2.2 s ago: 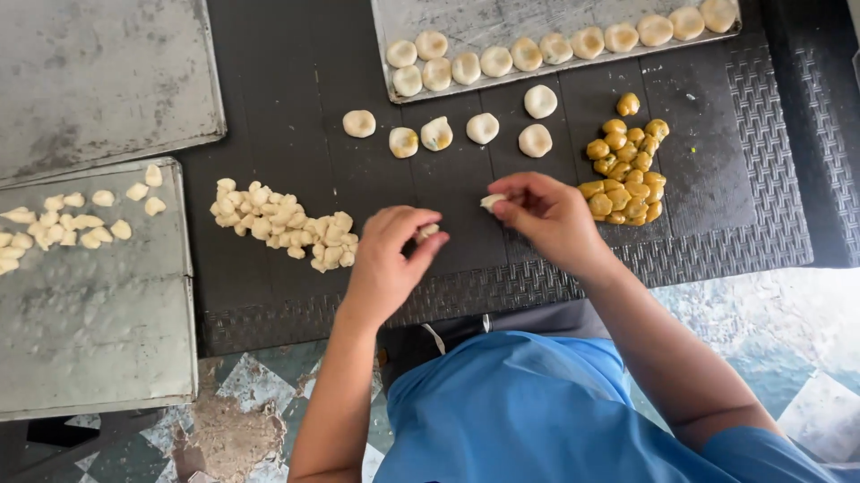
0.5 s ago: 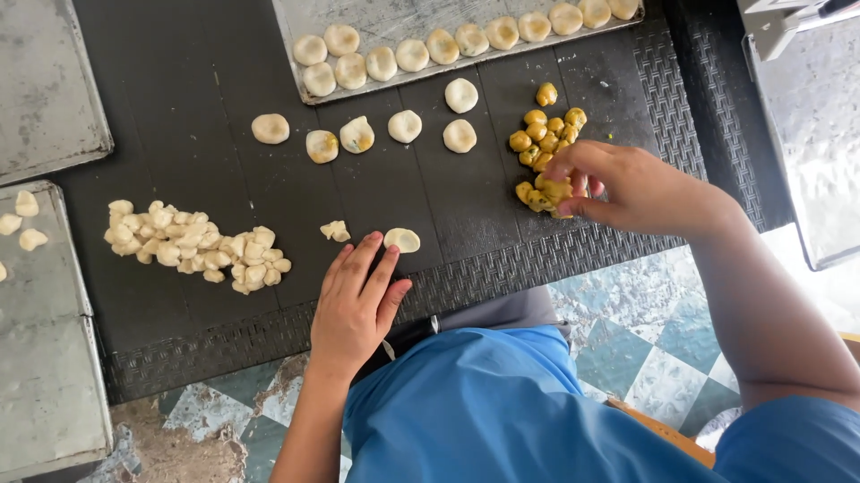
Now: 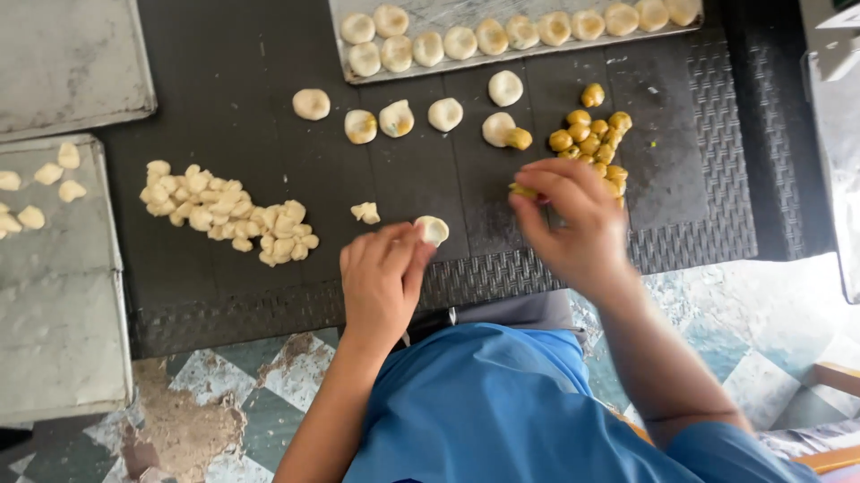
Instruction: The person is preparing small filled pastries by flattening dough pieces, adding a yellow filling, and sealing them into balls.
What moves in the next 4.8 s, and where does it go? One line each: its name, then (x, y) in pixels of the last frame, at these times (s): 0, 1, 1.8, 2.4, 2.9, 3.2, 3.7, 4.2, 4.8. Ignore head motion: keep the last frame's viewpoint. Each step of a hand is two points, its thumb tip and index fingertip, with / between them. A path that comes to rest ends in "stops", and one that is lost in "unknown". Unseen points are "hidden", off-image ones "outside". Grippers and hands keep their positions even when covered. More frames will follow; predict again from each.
white dough piece: (431, 231) (434, 242) (436, 239) (438, 238) (455, 149) stops
white dough piece: (365, 212) (365, 212) (365, 212) (365, 212) (378, 217) (432, 215) (436, 219) (440, 224) (439, 230)
yellow filling ball: (524, 190) (438, 244) hidden hidden hidden hidden hidden hidden hidden
yellow filling ball: (519, 138) (519, 138) (519, 138) (519, 138) (519, 138) (519, 138) (519, 138) (516, 133) (446, 227)
left hand: (432, 250)/(422, 227) (429, 245)/(420, 221) (437, 234)/(430, 226) (406, 243)/(415, 227) (394, 229)/(382, 206) (403, 236)/(393, 227) (434, 262)/(429, 219) (457, 272)/(444, 226) (440, 235)/(432, 225)
right hand: (510, 194)/(522, 168) (436, 250)/(433, 223) (446, 227)/(429, 213) (436, 241)/(423, 206) (440, 193)/(442, 180) (445, 216)/(439, 201) (428, 264)/(428, 230) (509, 144)/(516, 106) (443, 239)/(445, 213)

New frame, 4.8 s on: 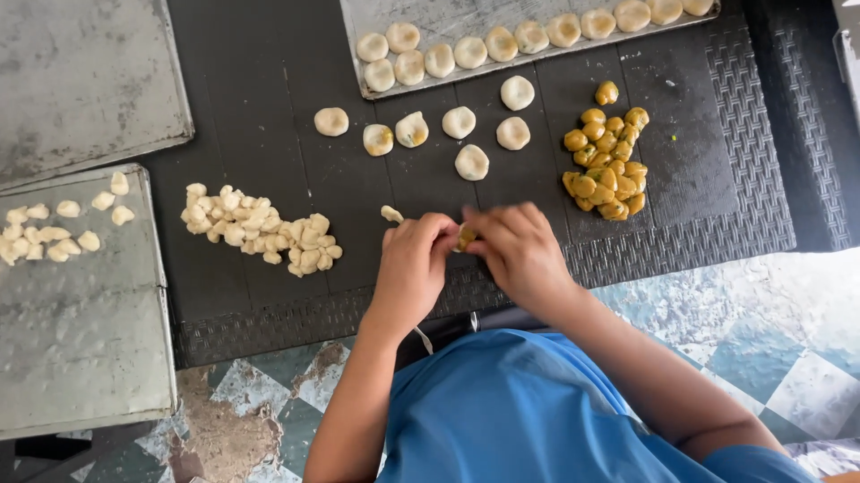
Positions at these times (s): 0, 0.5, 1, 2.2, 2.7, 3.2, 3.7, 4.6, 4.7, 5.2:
white dough piece: (460, 239) (461, 244) (468, 242) (469, 250) (555, 85) stops
white dough piece: (391, 213) (391, 213) (391, 213) (403, 219) (434, 217) (466, 214) (465, 216) (466, 244) (463, 242) (438, 253)
yellow filling ball: (606, 93) (606, 93) (606, 93) (606, 93) (606, 93) (606, 93) (562, 145) (476, 248) hidden hidden
left hand: (461, 244)/(453, 234) (452, 252)/(452, 229) (464, 248)/(460, 233) (406, 221)/(395, 212) (444, 238)/(444, 217) (485, 260)/(464, 210) (461, 227)/(456, 207) (456, 248)/(452, 230) (451, 250)/(445, 228) (430, 257)/(421, 245)
right hand: (463, 247)/(465, 222) (465, 249)/(465, 233) (465, 245)/(461, 233) (462, 243)/(470, 236) (450, 227)/(448, 213) (473, 230)/(473, 194) (593, 105)/(582, 101) (463, 257)/(463, 224) (461, 250)/(460, 229) (434, 261)/(427, 248)

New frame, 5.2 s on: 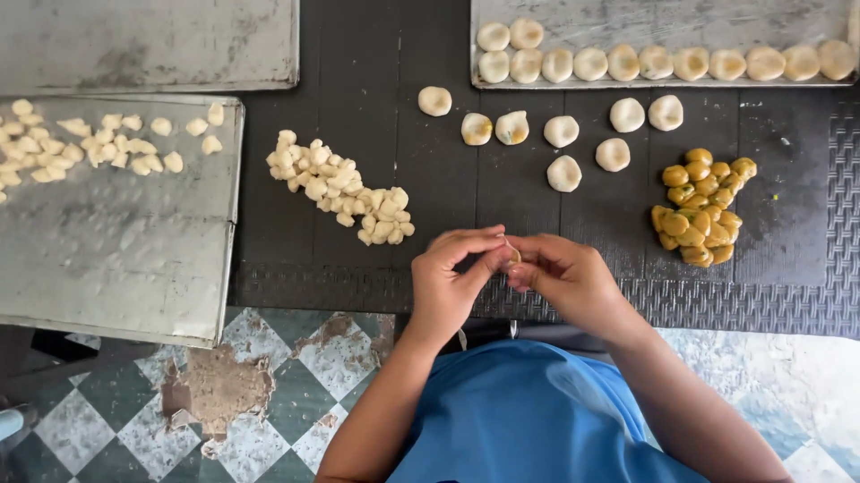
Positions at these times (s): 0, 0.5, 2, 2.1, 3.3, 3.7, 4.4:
white dough piece: (512, 254) (505, 259) (565, 177) stops
white dough piece: hidden hidden (491, 255) (515, 249) (546, 245) stops
yellow filling ball: hidden hidden hidden hidden hidden (684, 225) (546, 251)
left hand: (513, 257)/(509, 242) (491, 252)/(501, 228) (479, 246)/(484, 230) (501, 247)/(505, 229) (551, 288)/(540, 238) (541, 284)/(542, 258) (537, 259)/(534, 244)
right hand: (513, 261)/(506, 247) (502, 250)/(509, 228) (507, 273)/(510, 228) (516, 273)/(522, 236) (583, 246)/(580, 210) (693, 230)/(697, 211) (541, 252)/(542, 233)

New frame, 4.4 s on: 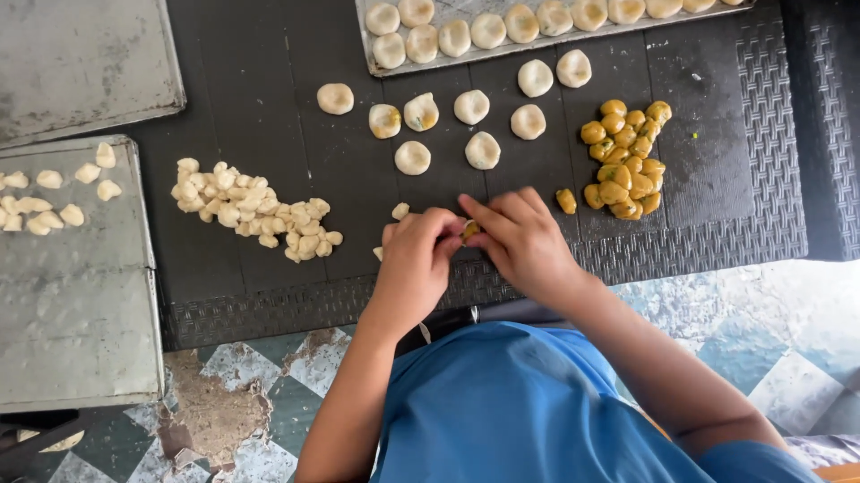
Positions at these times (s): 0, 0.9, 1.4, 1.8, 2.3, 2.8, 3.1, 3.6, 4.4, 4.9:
white dough piece: (466, 229) (471, 239) (473, 237) (473, 240) (503, 242) (620, 68) stops
white dough piece: (400, 211) (400, 211) (400, 211) (400, 211) (400, 211) (449, 227) (477, 236) (463, 226) (463, 225) (465, 244)
yellow filling ball: (566, 201) (566, 201) (566, 201) (566, 201) (566, 201) (566, 201) (566, 201) (566, 201) (462, 232) (473, 247)
left hand: (466, 240)/(458, 227) (471, 242)/(462, 223) (474, 239)/(472, 212) (447, 247)/(453, 225) (515, 254)/(502, 242) (418, 215)/(418, 200) (480, 241)/(469, 213) (487, 279)/(460, 220) (457, 220)/(453, 217) (465, 249)/(462, 234)
right hand: (466, 234)/(463, 213) (475, 248)/(470, 230) (474, 238)/(477, 216) (473, 247)/(472, 206) (526, 227)/(510, 214) (621, 62)/(622, 39) (495, 228)/(491, 206) (467, 257)/(463, 219) (469, 240)/(465, 230) (466, 260)/(464, 230)

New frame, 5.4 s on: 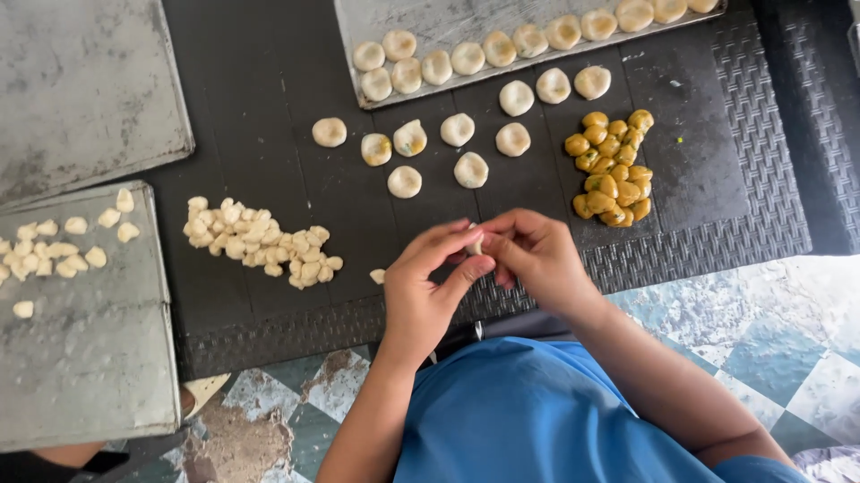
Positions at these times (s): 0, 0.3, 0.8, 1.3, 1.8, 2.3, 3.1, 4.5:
white dough piece: (476, 244) (463, 247) (468, 256) (468, 256) (513, 178) stops
white dough piece: (378, 276) (378, 276) (378, 276) (384, 273) (445, 258) (459, 259) (455, 255) (471, 247)
left hand: (482, 255)/(473, 232) (472, 263)/(470, 251) (435, 253)/(440, 238) (383, 279)/(384, 263) (447, 270)/(433, 249) (470, 292)/(450, 243) (462, 297)/(451, 263) (460, 276)/(448, 253)
right hand: (484, 241)/(476, 239) (477, 248)/(470, 241) (452, 255)/(461, 215) (459, 267)/(467, 239) (460, 249)/(466, 231) (459, 279)/(455, 243) (603, 157)/(610, 139) (464, 259)/(461, 247)

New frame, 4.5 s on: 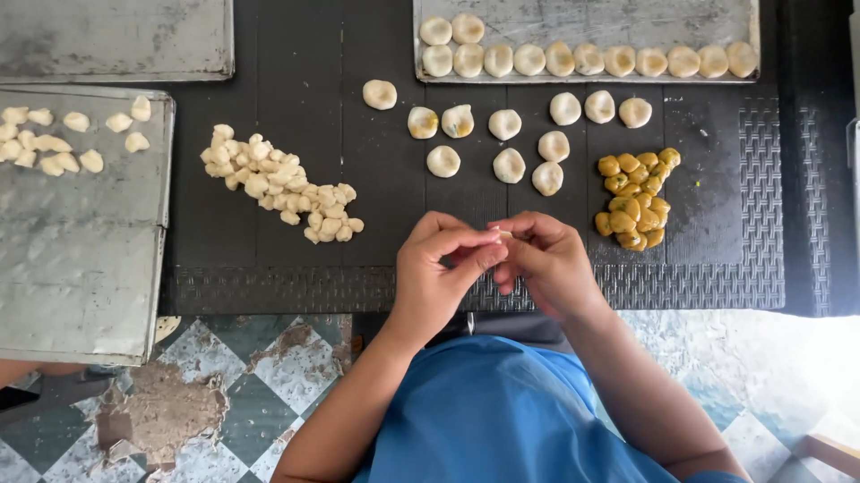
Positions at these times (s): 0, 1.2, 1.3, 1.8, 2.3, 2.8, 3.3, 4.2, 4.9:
white dough piece: (496, 235) (476, 254) (475, 251) (390, 160) stops
small dough piece: hidden hidden hidden hidden (473, 245) (495, 242) (516, 240) (524, 234) (497, 224)
left hand: (501, 253)/(494, 228) (355, 230)/(358, 223) (355, 226)/(352, 223) (402, 251)/(384, 226) (465, 267)/(464, 229) (323, 209)/(321, 192) (321, 173)/(328, 166) (434, 242)/(429, 225) (492, 272)/(497, 235)
right hand: (497, 241)/(495, 230) (467, 259)/(468, 226) (469, 262)/(471, 234) (399, 238)/(401, 226) (476, 265)/(475, 234) (472, 250)/(464, 243) (495, 250)/(498, 234) (511, 240)/(511, 222) (493, 256)/(494, 235)

